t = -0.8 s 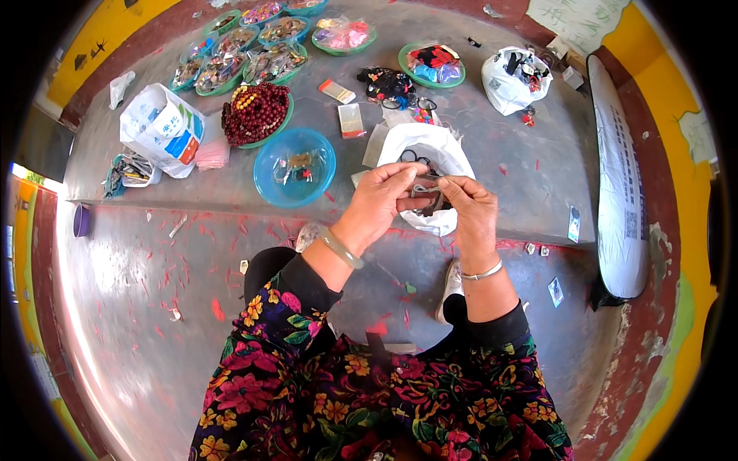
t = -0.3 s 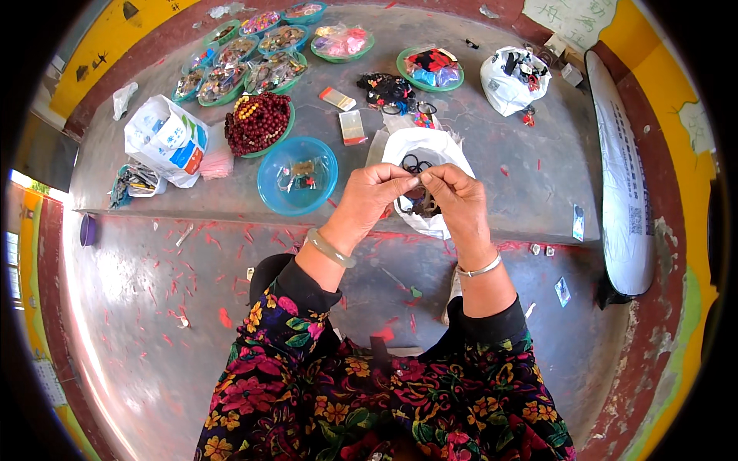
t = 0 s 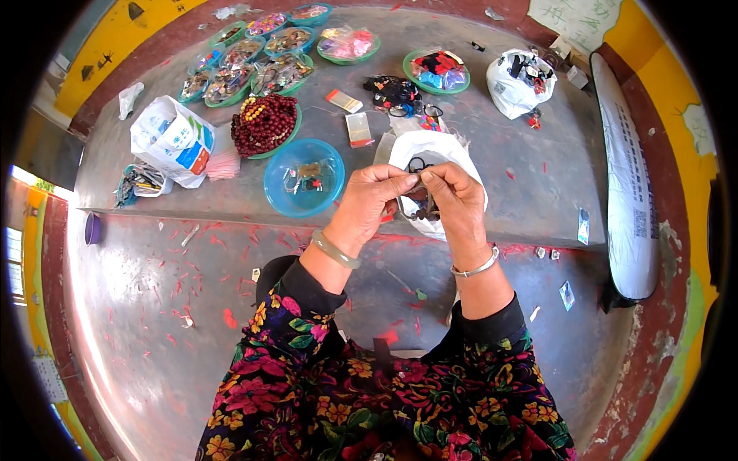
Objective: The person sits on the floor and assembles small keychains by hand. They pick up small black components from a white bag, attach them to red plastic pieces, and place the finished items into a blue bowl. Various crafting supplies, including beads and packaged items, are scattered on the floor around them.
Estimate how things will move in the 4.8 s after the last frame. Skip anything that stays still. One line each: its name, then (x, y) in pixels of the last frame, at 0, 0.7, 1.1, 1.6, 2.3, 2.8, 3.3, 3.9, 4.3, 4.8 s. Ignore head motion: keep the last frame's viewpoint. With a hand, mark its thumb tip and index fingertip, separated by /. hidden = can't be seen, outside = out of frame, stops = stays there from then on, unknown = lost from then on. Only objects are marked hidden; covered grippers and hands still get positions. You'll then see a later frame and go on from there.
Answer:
small clear packet with trinket: (417, 195) (421, 199) (425, 198) (426, 198) (426, 202) (415, 190) (331, 169) (316, 167) stops
stack of clear bags with red ends: (371, 195) (371, 195) (371, 195) (371, 195) (371, 195) (371, 195) (371, 195) (371, 195) (378, 180) (369, 190)
left hand: (410, 176)/(413, 180) (407, 174)/(415, 179) (408, 174)/(413, 177) (408, 172)/(416, 175) (417, 182)/(420, 185) (405, 188)/(409, 189) (323, 176)/(326, 175) (378, 209)/(365, 211) (381, 208)/(366, 208) (369, 203)/(368, 198)
right hand: (427, 175)/(424, 180) (431, 179)/(430, 182) (440, 177)/(439, 178) (442, 180)/(441, 182) (436, 181)/(434, 186) (451, 172)/(440, 172) (455, 176)/(442, 175) (458, 184)/(446, 185) (465, 187)/(453, 188) (455, 188)/(443, 191)

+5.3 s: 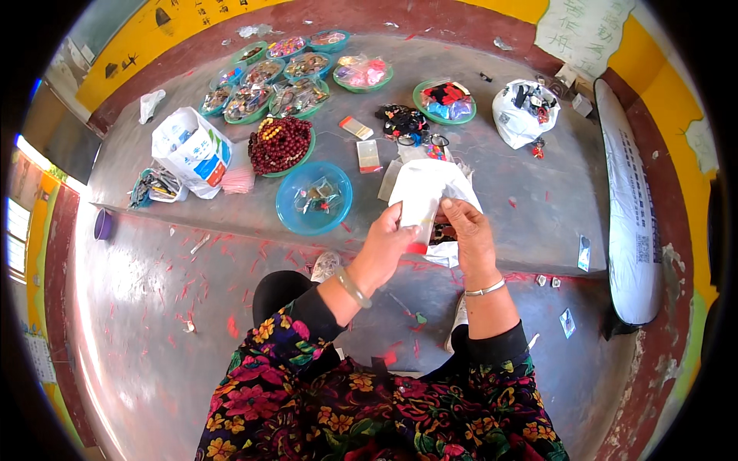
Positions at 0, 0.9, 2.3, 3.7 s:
stack of clear bags with red ends: (419, 221) (422, 218) (424, 220) (376, 229)
left hand: (418, 229)/(423, 207) (426, 225)/(434, 215) (430, 228)/(435, 215) (377, 235)/(372, 228)
right hand: (447, 202)/(440, 206) (442, 207)/(448, 214) (442, 209)/(442, 211) (484, 197)/(478, 201)

